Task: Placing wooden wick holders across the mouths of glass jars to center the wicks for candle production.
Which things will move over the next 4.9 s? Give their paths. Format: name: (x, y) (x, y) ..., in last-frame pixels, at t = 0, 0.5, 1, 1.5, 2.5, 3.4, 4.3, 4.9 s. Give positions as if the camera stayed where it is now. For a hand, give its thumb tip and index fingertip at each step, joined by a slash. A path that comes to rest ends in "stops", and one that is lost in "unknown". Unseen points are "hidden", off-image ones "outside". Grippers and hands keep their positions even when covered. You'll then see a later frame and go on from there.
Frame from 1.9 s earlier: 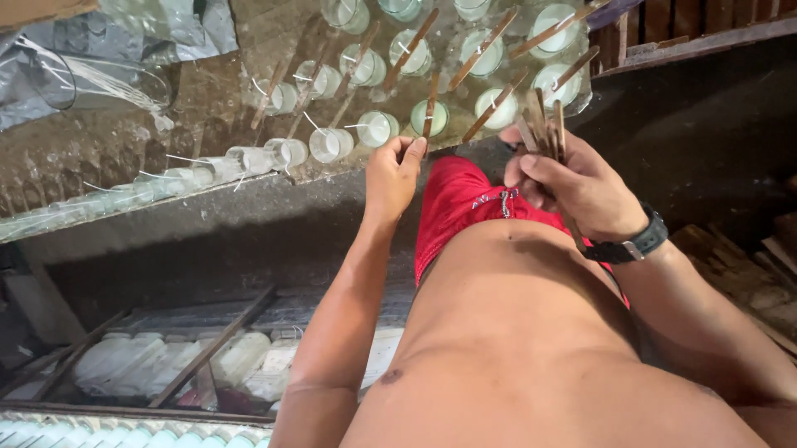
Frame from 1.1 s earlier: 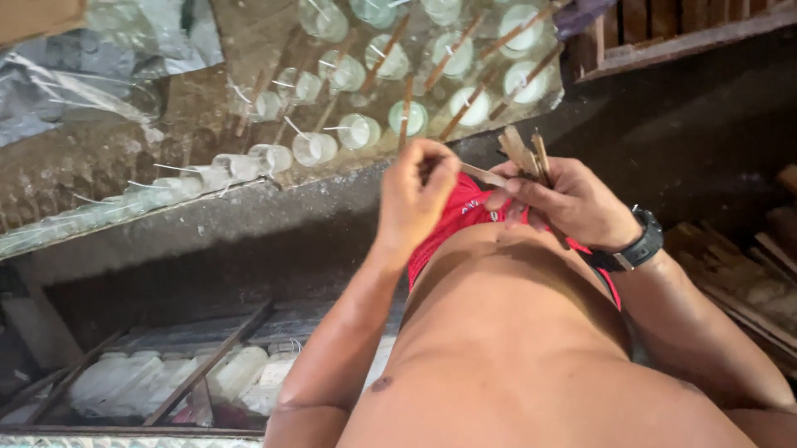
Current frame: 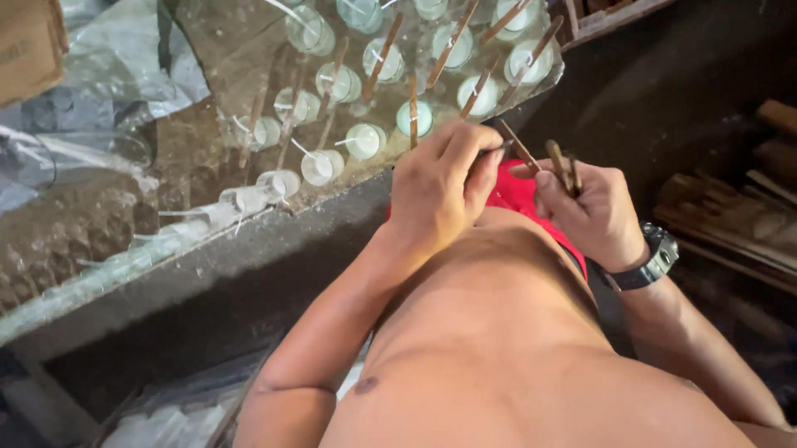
bundle of wooden sticks: (560, 171) (537, 175) (527, 178) (509, 193) (545, 189) (487, 197) (483, 233) (500, 169)
wooden wick holder stick: (518, 147) (498, 141) (494, 144) (493, 152) (481, 183) (454, 157) (425, 214) (319, 152)
left hand: (496, 152)/(496, 144) (488, 170)/(479, 172) (485, 172)/(477, 177) (489, 194)/(492, 179) (465, 174)/(459, 171) (455, 197)/(460, 186) (419, 212)/(423, 213) (310, 185)/(302, 176)
right hand: (539, 175)/(525, 180) (517, 175)/(508, 179) (507, 175)/(498, 197) (514, 201)/(511, 181) (510, 198)/(501, 189) (491, 202)/(476, 170) (467, 228)/(448, 211) (462, 150)/(453, 144)

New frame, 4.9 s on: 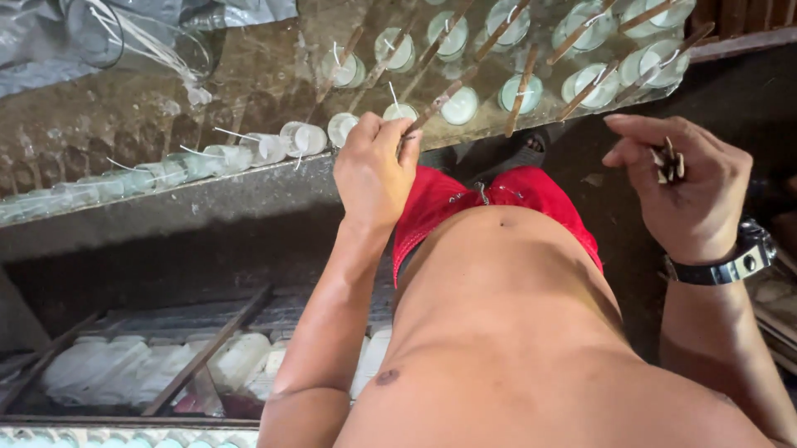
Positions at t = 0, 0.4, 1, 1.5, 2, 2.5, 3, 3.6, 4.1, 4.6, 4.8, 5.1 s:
bundle of wooden sticks: (666, 162) (656, 163) (670, 130) (642, 126) (624, 110) (654, 102) (683, 96) (683, 100) stops
wooden wick holder stick: (438, 102) (437, 100) (459, 104) stops
wooden wick holder stick: hidden hidden hidden (564, 174) (548, 161) (503, 148) (396, 74) (402, 74) (399, 74) (400, 75) (400, 76) (396, 85)
left hand: (412, 135)/(408, 124) (413, 133)/(406, 122) (438, 135)/(430, 125) (524, 173)/(520, 159) (522, 178)/(526, 203) (487, 170)/(488, 176) (370, 108)/(357, 105) (375, 113)/(363, 106) (373, 109)/(361, 105) (374, 111)/(363, 104) (376, 114)/(364, 107) (376, 122)/(361, 118)
right hand: (627, 132)/(615, 124) (613, 134)/(601, 128) (635, 150)/(627, 128) (608, 125)/(605, 111) (583, 124)/(569, 112) (605, 112)/(591, 103) (631, 106)/(615, 93) (633, 110)/(617, 97) stops

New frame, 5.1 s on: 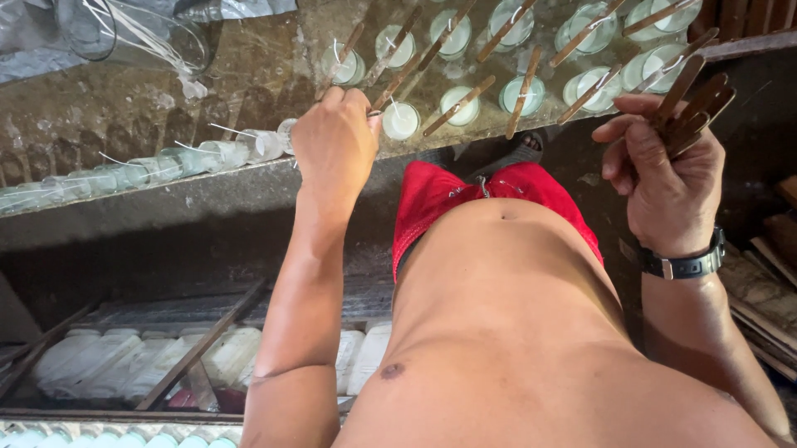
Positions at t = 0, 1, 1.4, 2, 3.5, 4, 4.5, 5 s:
bundle of wooden sticks: (687, 112) (423, 179) (396, 166) (394, 166) (467, 182) (537, 160) (570, 146) (572, 131)
wooden wick holder stick: (397, 83) (394, 106) (393, 114) (388, 109) (406, 115) stops
left hand: (376, 121)/(361, 116) (370, 146)/(355, 142) (368, 151)/(349, 146) (363, 148)/(346, 141) (385, 147)/(369, 140) (376, 150)/(367, 138) (377, 166)/(365, 144) (392, 159)/(379, 142)
right hand: (636, 122)/(620, 107) (428, 185)/(402, 155) (410, 177)/(385, 136) (419, 174)/(383, 131) (454, 187)/(441, 164) (522, 175)/(504, 160) (554, 162)/(532, 146) (563, 158)/(540, 135)

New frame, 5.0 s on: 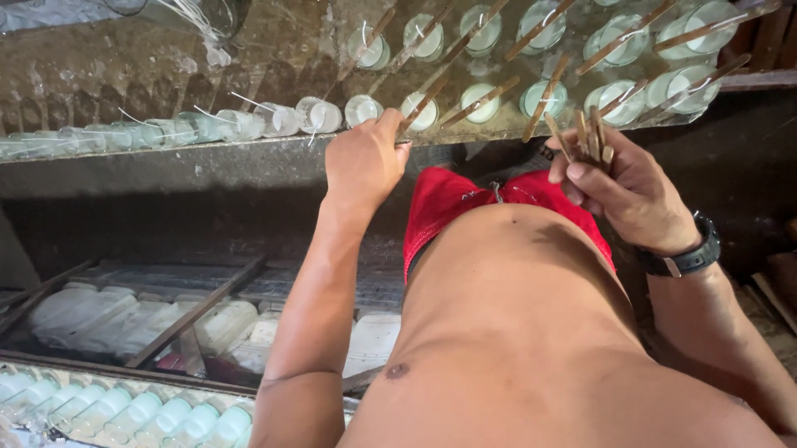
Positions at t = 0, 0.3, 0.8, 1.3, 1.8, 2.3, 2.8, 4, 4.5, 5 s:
bundle of wooden sticks: (588, 141) (601, 140) (663, 160) (769, 195) outside outside outside outside (708, 117) (778, 61)
wooden wick holder stick: hidden hidden (589, 158) (688, 188) (676, 84) outside outside outside outside outside
wooden wick holder stick: hidden hidden hidden hidden hidden hidden hidden hidden (651, 99) (663, 69)
left hand: (406, 149)/(395, 130) (417, 142)/(405, 125) (578, 160)/(602, 123) (700, 196)/(711, 182) (639, 84)/(673, 64) outside outside outside (661, 83)/(686, 59) (616, 63)/(634, 41)
right hand: (576, 167)/(556, 141) (588, 162)/(566, 144) (636, 184)/(622, 155) (740, 200)/(734, 185) outside outside outside/(793, 41) (779, 94)/(760, 69) (668, 127)/(658, 108) (729, 83)/(709, 80)

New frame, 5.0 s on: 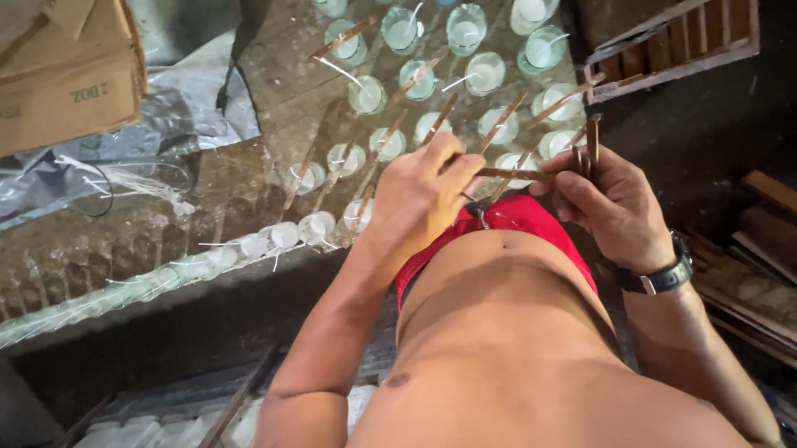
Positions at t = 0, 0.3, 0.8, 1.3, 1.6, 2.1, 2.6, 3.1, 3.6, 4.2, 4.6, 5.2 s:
bundle of wooden sticks: (588, 152) (592, 153) (655, 157) (774, 204) outside outside outside outside outside outside (793, 223) (703, 219)
wooden wick holder stick: (511, 174) (514, 176) (563, 146) (681, 161) (761, 172) outside outside (796, 188) outside (755, 217) (705, 228) (629, 231)
left hand: (475, 177)/(478, 165) (478, 175)/(483, 162) (530, 186)/(529, 166) (659, 173)/(649, 186) (742, 187)/(715, 210) (781, 208)/(778, 208) (775, 215)/(772, 210) (771, 212)/(749, 223) (761, 274)/(731, 265) (754, 212)/(746, 195) (701, 229)/(690, 233) (606, 252)/(591, 253)
right hand: (561, 174)/(550, 170) (562, 176)/(554, 171) (616, 153)/(614, 162) (726, 193)/(721, 200) outside/(786, 226) outside outside outside outside (783, 222)/(769, 220) (747, 224)/(738, 221) (675, 218)/(650, 215)

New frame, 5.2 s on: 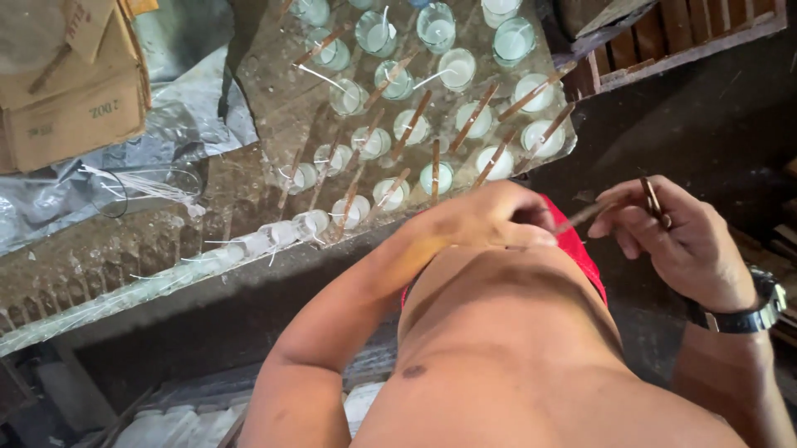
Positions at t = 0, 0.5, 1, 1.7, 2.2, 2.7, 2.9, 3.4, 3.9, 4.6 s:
bundle of wooden sticks: (655, 203) (671, 185) (429, 125) (420, 103) (427, 100) (440, 102) (474, 108) (546, 144) (600, 141) (592, 142)
wooden wick holder stick: (580, 217) (410, 81) (401, 83) (414, 52) (427, 46) (443, 43) (457, 39) (468, 57) (469, 59) (467, 66)
left hand: (552, 238)/(546, 240) (396, 109)/(383, 102) (395, 100)/(386, 107) (408, 88)/(394, 92) (421, 80)/(405, 86) (432, 74)/(411, 75) (446, 75)/(422, 73) (454, 84)/(432, 85) (447, 73)/(438, 72) (525, 128)/(520, 117)
right hand: (625, 203)/(605, 201) (640, 181)/(620, 187) (451, 113)/(435, 106) (435, 91)/(420, 82) (438, 89)/(419, 75) (461, 95)/(438, 71) (500, 112)/(471, 79) (569, 148)/(540, 123) (579, 163)/(568, 147) (567, 171)/(557, 147)

